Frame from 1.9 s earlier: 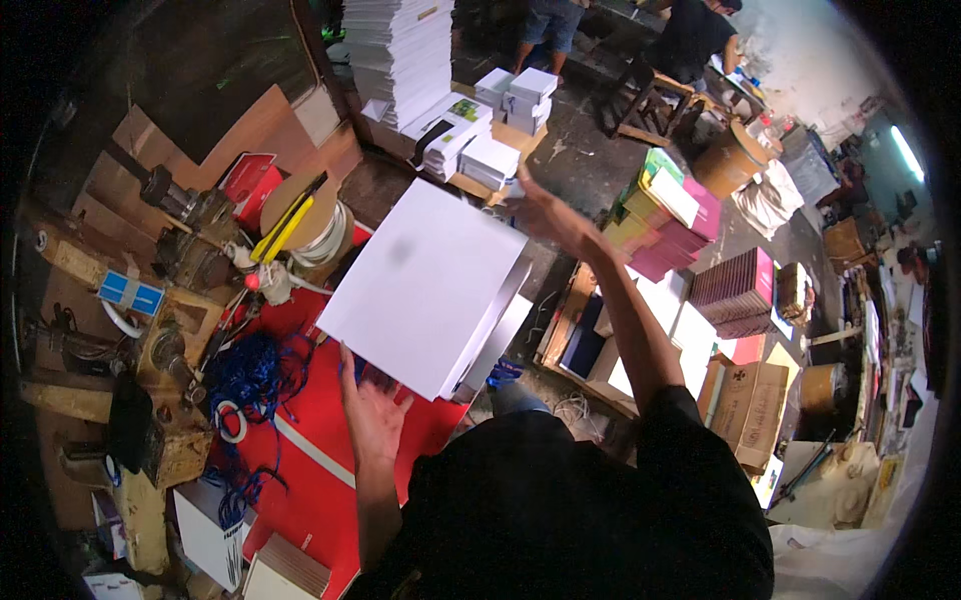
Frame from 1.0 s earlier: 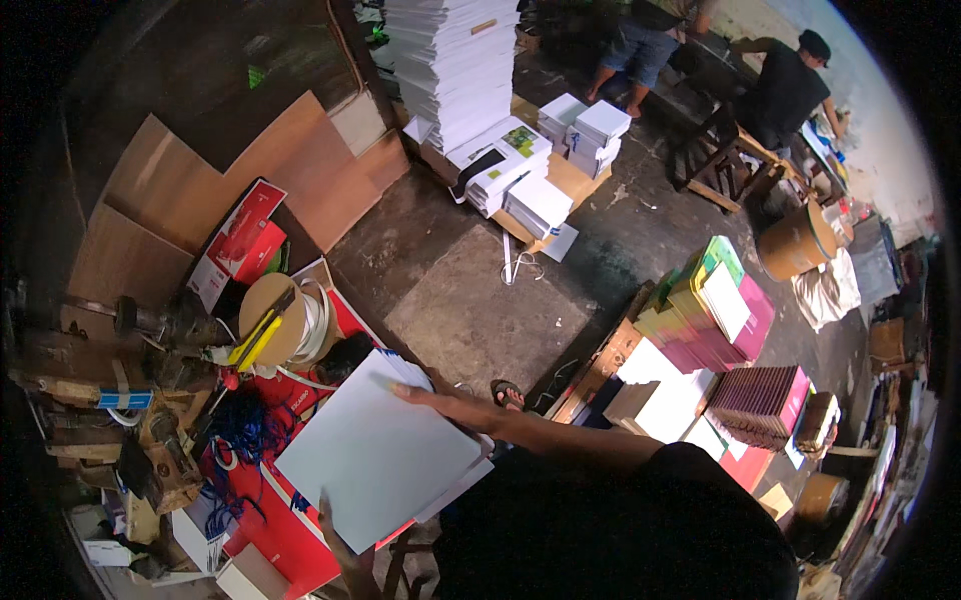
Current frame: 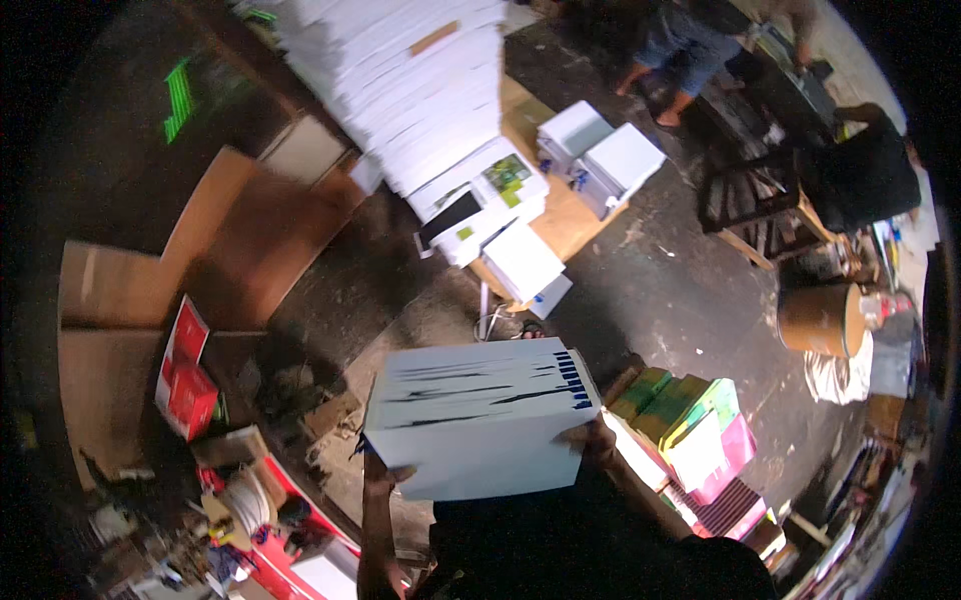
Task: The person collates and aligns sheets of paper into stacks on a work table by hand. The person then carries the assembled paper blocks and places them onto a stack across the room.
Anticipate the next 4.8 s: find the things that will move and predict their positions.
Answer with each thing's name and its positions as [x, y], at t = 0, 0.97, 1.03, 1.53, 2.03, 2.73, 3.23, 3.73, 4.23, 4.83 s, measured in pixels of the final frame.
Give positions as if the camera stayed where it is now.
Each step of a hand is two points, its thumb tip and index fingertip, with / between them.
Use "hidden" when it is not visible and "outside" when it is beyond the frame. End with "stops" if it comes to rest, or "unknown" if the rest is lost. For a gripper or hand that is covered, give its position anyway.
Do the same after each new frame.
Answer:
stack of white paper blocks with blue ribbons: [480, 420] [515, 258] [525, 263] [507, 257] [519, 255] stops
left hand: [379, 453]/[389, 431] [488, 236]/[490, 238] [493, 239]/[492, 242] [484, 238]/[478, 239] [424, 274]/[418, 278] [475, 531]/[478, 532] [513, 552]/[523, 546] [494, 586]/[498, 579] outside outside
right hand: [570, 421]/[558, 390] [546, 291]/[547, 278] [548, 292]/[548, 282] [536, 287]/[538, 280] [543, 323]/[557, 321] [562, 401]/[574, 380] [456, 508]/[430, 482] [367, 566]/[311, 571] outside outside

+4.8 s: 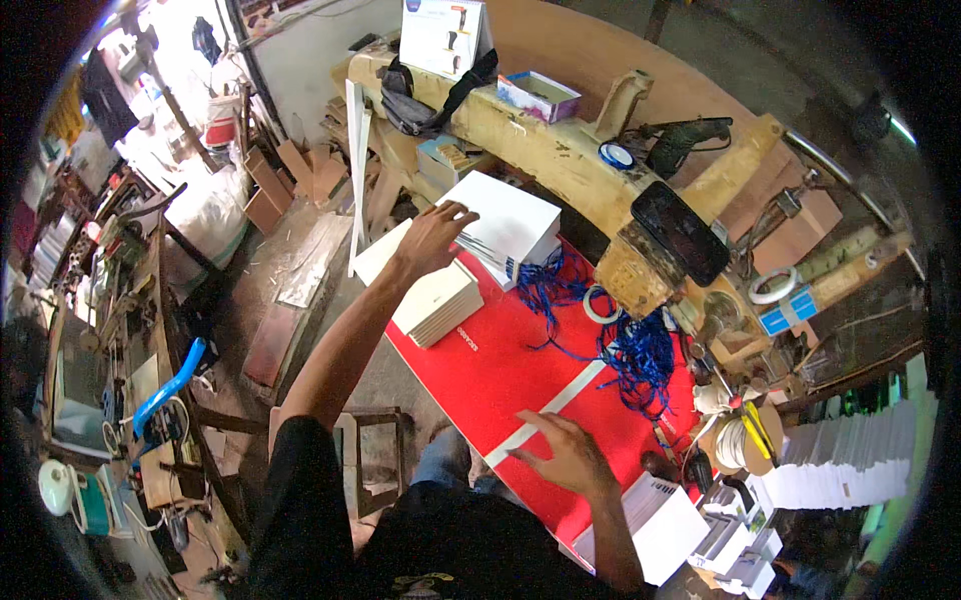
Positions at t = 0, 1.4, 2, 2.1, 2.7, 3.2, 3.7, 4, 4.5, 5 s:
stack of white paper blocks with blue ribbons: [503, 219] [511, 209] [541, 238] [545, 283] [594, 461] [564, 456] [563, 453] [569, 404] stops
stack of white paper blocks with blue ribbons: [508, 262] [508, 262] [508, 262] [508, 262] [508, 262] [508, 262] [508, 262] [496, 241] [504, 261] [495, 243]
left hand: [460, 252]/[477, 214] [472, 243]/[497, 226] [465, 239]/[531, 207] [476, 285]/[540, 248] [585, 323]/[599, 383] [678, 372]/[658, 376] [570, 343]/[567, 332] [479, 213]/[461, 191] [488, 229]/[473, 221] [491, 205]/[488, 204]
right hand: [515, 453]/[528, 415] [448, 355]/[473, 347] [418, 350]/[436, 342] [462, 370]/[475, 368] [582, 495]/[586, 488] [559, 481]/[569, 477] [568, 477]/[580, 477] [561, 387]/[569, 384] [512, 278]/[532, 290] [515, 261]/[524, 271]

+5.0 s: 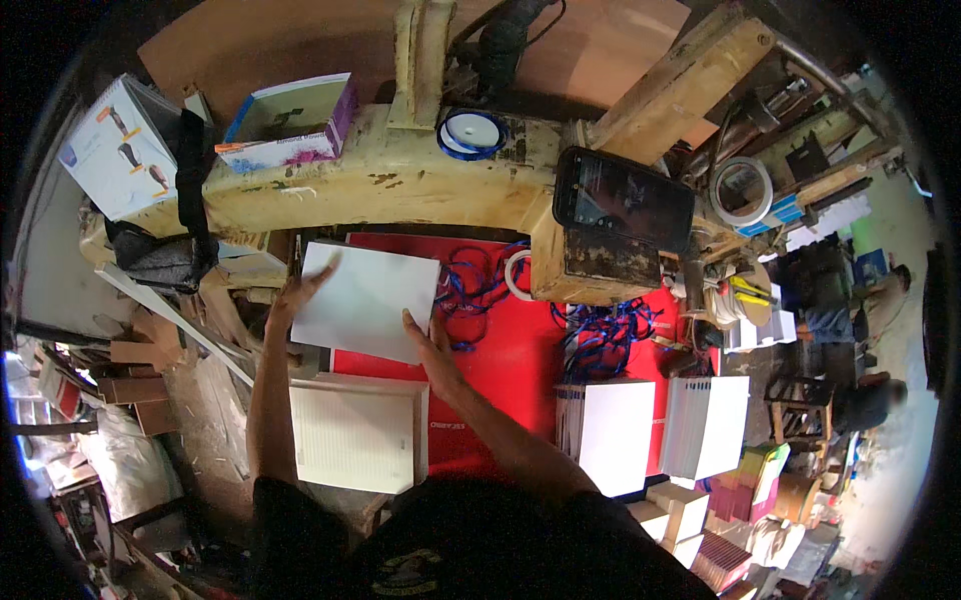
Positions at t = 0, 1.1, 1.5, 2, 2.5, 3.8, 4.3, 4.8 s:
stack of white paper blocks with blue ribbons: [365, 301] [648, 456] [663, 442] [618, 434] [619, 442] stops
white paper block with blue ribbon: hidden hidden hidden hidden [627, 443] [628, 449] [458, 446] [487, 445]
left hand: [326, 269]/[317, 260] [569, 470]/[564, 429] [639, 461]/[599, 440] [596, 446]/[567, 417] [650, 433]/[652, 389] [608, 421]/[598, 401] [440, 443]/[428, 422] [649, 415]/[643, 375]
right hand: [409, 315]/[419, 303] [663, 471]/[648, 453] [694, 434]/[675, 433] [635, 444]/[636, 422] [614, 360]/[609, 349] [664, 473]/[676, 456] [637, 383]/[635, 374] [653, 339]/[649, 332]

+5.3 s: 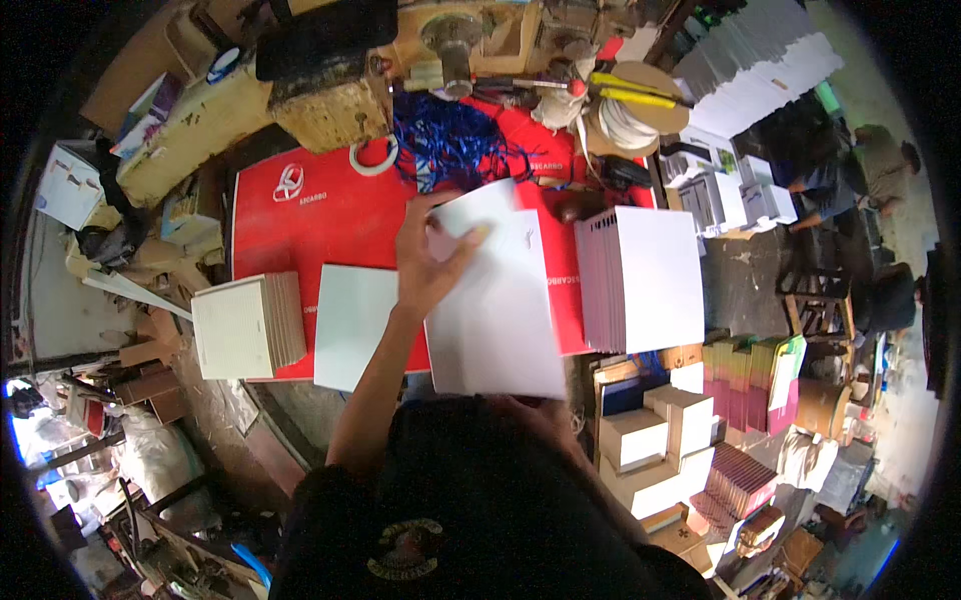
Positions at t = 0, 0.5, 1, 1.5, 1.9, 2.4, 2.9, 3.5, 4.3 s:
white paper block with blue ribbon: [493, 294] [472, 299] [351, 333] [353, 331] [353, 331] [353, 331] hidden hidden hidden
white paper block with blue ribbon: hidden hidden [485, 295] [485, 301] [483, 300] [408, 315] [348, 335] [348, 335] hidden
white paper block with blue ribbon: hidden hidden hidden hidden hidden [492, 273] [492, 273] [475, 304] [383, 322]
left hand: [475, 239]/[450, 202] [425, 311]/[399, 296] [374, 320]/[356, 291] [487, 248]/[458, 216] [485, 237]/[459, 198] [373, 317]/[357, 298] [477, 270]/[458, 228] [445, 239]/[427, 225] [339, 322]/[333, 311]
right hand: [497, 400]/[503, 392] [522, 342]/[530, 314] [433, 198]/[424, 196] [566, 194]/[555, 186] [482, 410]/[483, 404] [478, 325]/[481, 293] [450, 171]/[439, 169] [552, 314]/[550, 309] [467, 310]/[466, 293]

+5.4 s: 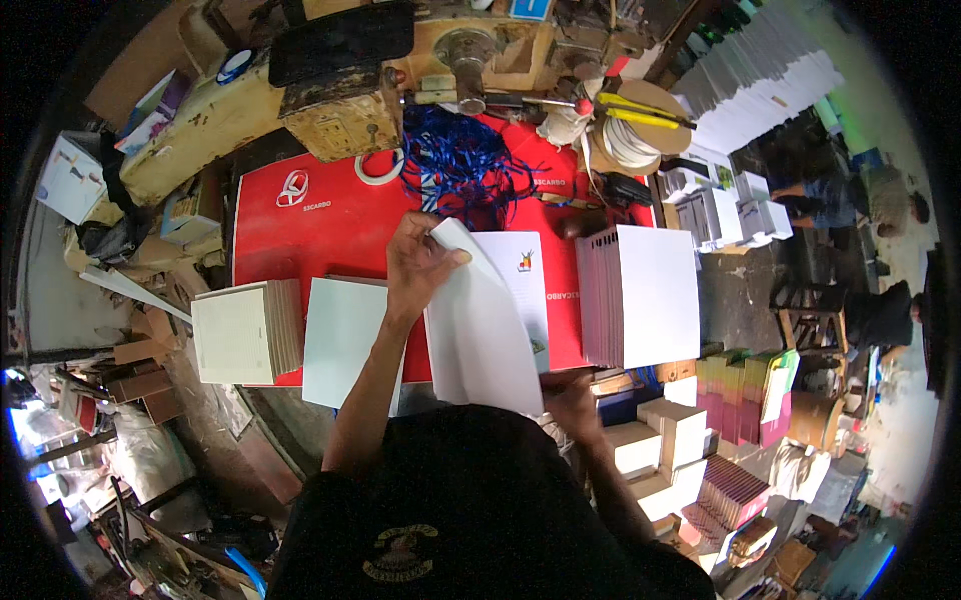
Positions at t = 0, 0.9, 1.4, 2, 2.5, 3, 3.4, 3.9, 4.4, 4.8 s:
stack of cream paper blocks: [246, 331] [246, 331] [246, 331] [246, 331] [246, 331] [252, 331] [233, 260] stops
white paper block with blue ribbon: [486, 316] [350, 339] [338, 337] [338, 337] [338, 337] hidden hidden hidden hidden hidden
white paper block with blue ribbon: hidden [485, 308] [485, 308] [489, 309] [417, 318] [358, 339] stops
white paper block with blue ribbon: hidden hidden hidden hidden [458, 306] [458, 306] [458, 306] [458, 306] [492, 313] [478, 310]
left hand: [477, 262]/[451, 232] [309, 330]/[295, 308] [519, 273]/[487, 224] [500, 248]/[481, 226] [382, 338]/[359, 317] [249, 355]/[266, 347] [242, 279]/[248, 290] [509, 283]/[475, 231] [491, 255]/[462, 230] [460, 299]/[417, 283]
right hand: [527, 389]/[534, 368] [457, 264]/[452, 248] [506, 181]/[494, 177] [488, 415]/[492, 407] [471, 370]/[471, 352] [385, 401]/[381, 340] [432, 221]/[418, 212] [523, 161]/[518, 159] [484, 405]/[485, 404] [539, 336]/[546, 320]

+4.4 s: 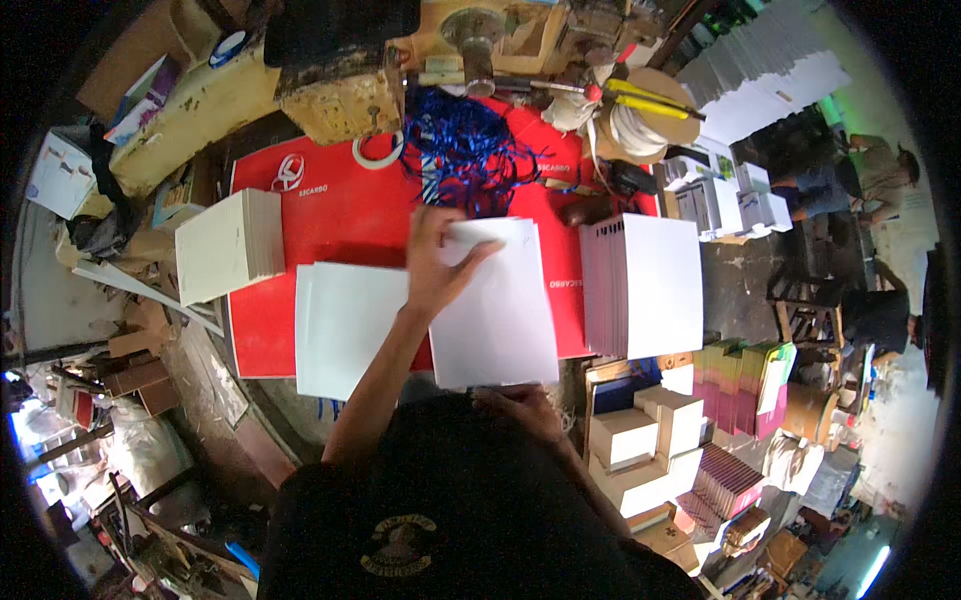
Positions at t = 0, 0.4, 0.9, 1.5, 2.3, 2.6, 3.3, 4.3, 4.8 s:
white paper block with blue ribbon: [494, 304] [478, 300] [315, 342] [316, 333] [316, 333] [316, 333] hidden hidden hidden
white paper block with blue ribbon: hidden hidden [481, 299] [481, 299] [483, 306] [490, 301] [332, 329] stops
left hand: [491, 243]/[461, 218] [458, 288]/[414, 272] [382, 334]/[347, 293] [391, 314]/[368, 271] [439, 228]/[432, 216] [484, 260]/[468, 224] [400, 299]/[387, 275] [502, 257]/[475, 233] [490, 254]/[460, 221]
right hand: [485, 396]/[485, 395] [539, 325]/[547, 309] [440, 205]/[429, 200] [549, 194]/[545, 186] [522, 373]/[521, 357] [505, 370]/[518, 349] [447, 200]/[421, 196] [577, 211]/[576, 225] [515, 384]/[514, 377]

